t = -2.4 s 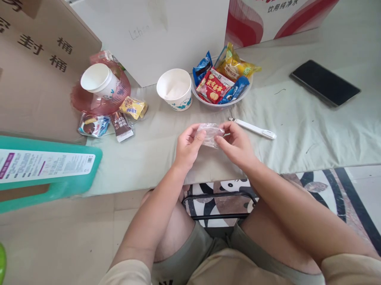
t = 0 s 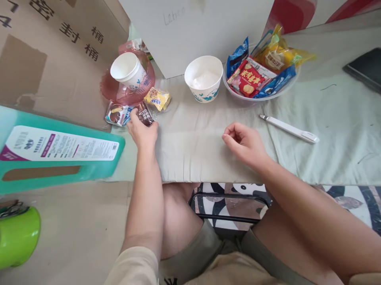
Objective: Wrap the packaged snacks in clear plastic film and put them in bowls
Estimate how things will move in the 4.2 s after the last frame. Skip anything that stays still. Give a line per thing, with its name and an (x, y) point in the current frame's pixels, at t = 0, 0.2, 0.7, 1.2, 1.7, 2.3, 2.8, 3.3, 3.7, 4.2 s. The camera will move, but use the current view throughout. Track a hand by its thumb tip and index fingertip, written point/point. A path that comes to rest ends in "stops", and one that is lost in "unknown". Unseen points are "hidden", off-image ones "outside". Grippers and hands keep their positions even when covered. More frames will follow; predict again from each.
white and brown snack packets: (145, 117) (149, 125) (211, 129) (228, 121) (234, 121) (231, 123) (204, 114) (229, 127) (235, 135) (236, 134)
clear plastic film: hidden hidden (206, 128) (222, 122) (228, 122) (228, 123) (201, 114) (226, 128) (232, 135) (229, 131)
white utility knife: (289, 129) (289, 129) (289, 129) (282, 124) (254, 126) (243, 138) (226, 142) (262, 132) (281, 120) (288, 124)
left hand: (154, 126)/(142, 110) (160, 133)/(149, 123) (195, 135)/(207, 133) (219, 129)/(225, 116) (226, 120)/(228, 112) (231, 130)/(226, 119) (207, 116)/(203, 105) (213, 117)/(209, 121) (224, 141)/(222, 123) (191, 124)/(184, 114)
right hand: (222, 138)/(225, 139) (225, 139)/(228, 141) (237, 135)/(240, 126) (276, 128)/(282, 123) (253, 132)/(247, 142) (239, 133)/(234, 145) (227, 149)/(230, 160) (265, 139)/(257, 128) (276, 131)/(272, 114) (270, 138)/(271, 140)

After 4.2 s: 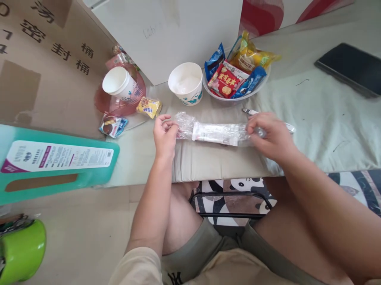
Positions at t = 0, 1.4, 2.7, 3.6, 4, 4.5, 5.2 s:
white and brown snack packets: (215, 134) (212, 133) (210, 142) (223, 77) (224, 78) (218, 85) (219, 82)
clear plastic film: (211, 131) (210, 129) (210, 140) (215, 142) (217, 141) stops
left hand: (177, 127)/(169, 118) (195, 130)/(190, 118) (184, 127)/(184, 122) (189, 127)/(185, 121) stops
right hand: (250, 135)/(249, 136) (226, 137)/(224, 117) (219, 147)/(214, 137) (222, 82)/(228, 64) (223, 88)/(222, 64) (213, 91)/(215, 73) (220, 87)/(217, 65)

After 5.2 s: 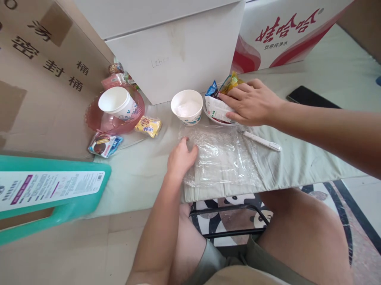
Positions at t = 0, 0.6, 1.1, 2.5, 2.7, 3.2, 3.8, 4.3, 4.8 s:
white and brown snack packets: (220, 108) (228, 107) stops
clear plastic film: (218, 157) (214, 158) (215, 156) (223, 151) (223, 150) (225, 152) (226, 151) (225, 151) (224, 148)
left hand: (194, 146)/(187, 139) (192, 157)/(190, 145) (202, 178)/(205, 181) (188, 149)/(182, 150) (188, 139)/(184, 142) (193, 152)/(189, 139) (194, 147)/(189, 133) (192, 151)/(191, 139) (197, 146)/(186, 128)
right hand: (222, 113)/(218, 95) (225, 163)/(218, 156) (235, 190)/(233, 186) (259, 142)/(266, 144) (259, 143)/(262, 142) (263, 145)/(258, 142) (267, 150)/(258, 134) (266, 152)/(256, 135) (265, 153)/(257, 136)

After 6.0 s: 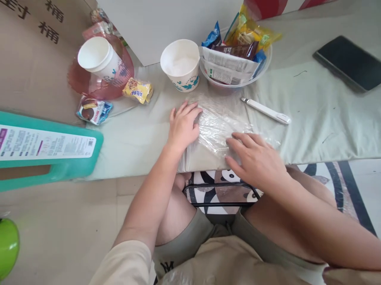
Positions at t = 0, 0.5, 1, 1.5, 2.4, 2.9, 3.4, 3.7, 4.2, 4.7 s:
clear plastic film: (222, 131) (217, 130) (220, 122) (219, 125) (223, 122) (221, 121) (218, 117) (223, 118) (222, 124) (218, 129)
left hand: (193, 122)/(204, 111) (220, 169)/(235, 156) (198, 129)/(213, 132) (205, 130)/(215, 140) (205, 123)/(206, 125) (200, 118)/(202, 103) (213, 145)/(216, 129) (204, 132)/(211, 131) (199, 123)/(198, 126) (199, 126)/(206, 123)
right hand: (228, 153)/(226, 143) (248, 129)/(239, 125) (238, 151)/(231, 122) (230, 142)/(226, 144) (238, 129)/(242, 110) (237, 133)/(222, 125) (229, 138)/(227, 139) (234, 140)/(233, 128) (240, 124)/(238, 115) (237, 128)/(229, 125)

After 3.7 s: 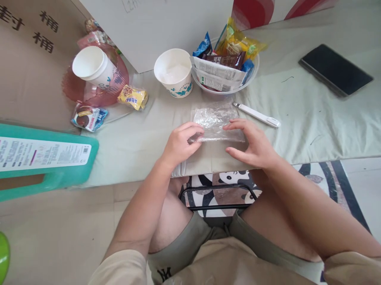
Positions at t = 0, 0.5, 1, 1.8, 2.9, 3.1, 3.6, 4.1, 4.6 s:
clear plastic film: (215, 124) (215, 129) (212, 134) (214, 132) (219, 133) (221, 141) (217, 131) (175, 70) hidden
left hand: (198, 138)/(204, 136) (193, 129)/(192, 132) (193, 132)/(200, 128) (203, 132)/(210, 135) (218, 135)/(213, 129) (209, 132)/(210, 133) (217, 132)/(208, 129) (165, 70)/(169, 64) (176, 84)/(180, 85)
right hand: (226, 146)/(225, 134) (233, 129)/(230, 121) (230, 133)/(222, 130) (225, 138)/(220, 124) (226, 132)/(223, 130) (234, 134)/(228, 135) (222, 128)/(227, 115) (227, 118)/(226, 116) (224, 114)/(222, 113)

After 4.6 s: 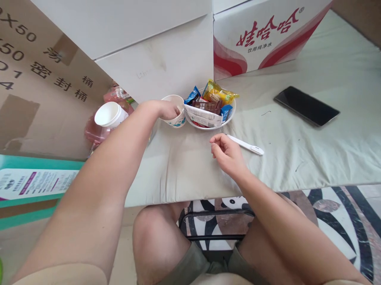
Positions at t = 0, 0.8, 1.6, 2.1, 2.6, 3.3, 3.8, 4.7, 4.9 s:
white and brown snack packets: (204, 114) (209, 116) (259, 98) outside outside outside hidden hidden hidden
white paper bowl with teal print: (174, 112) (174, 112) (190, 83) (361, 26) (362, 26) hidden hidden hidden hidden
clear plastic bowl of snacks: (210, 111) (215, 111) (270, 94) outside outside (352, 1) outside hidden hidden
white paper bowl with teal print: (109, 116) (109, 116) (109, 116) (109, 116) (109, 116) (109, 116) (109, 116) (95, 123) (83, 120)
left hand: (175, 120)/(178, 121) (197, 131)/(207, 103) (193, 101)/(194, 98) (346, 41)/(345, 41) (317, 54)/(326, 49) (297, 84)/(286, 88) (191, 130)/(196, 135) (131, 142)/(134, 151) (131, 142)/(134, 152)
right hand: (211, 146)/(210, 145) (217, 128)/(220, 126) (259, 122)/(278, 124) outside (364, 87)/outside (323, 49)/(354, 18) unknown

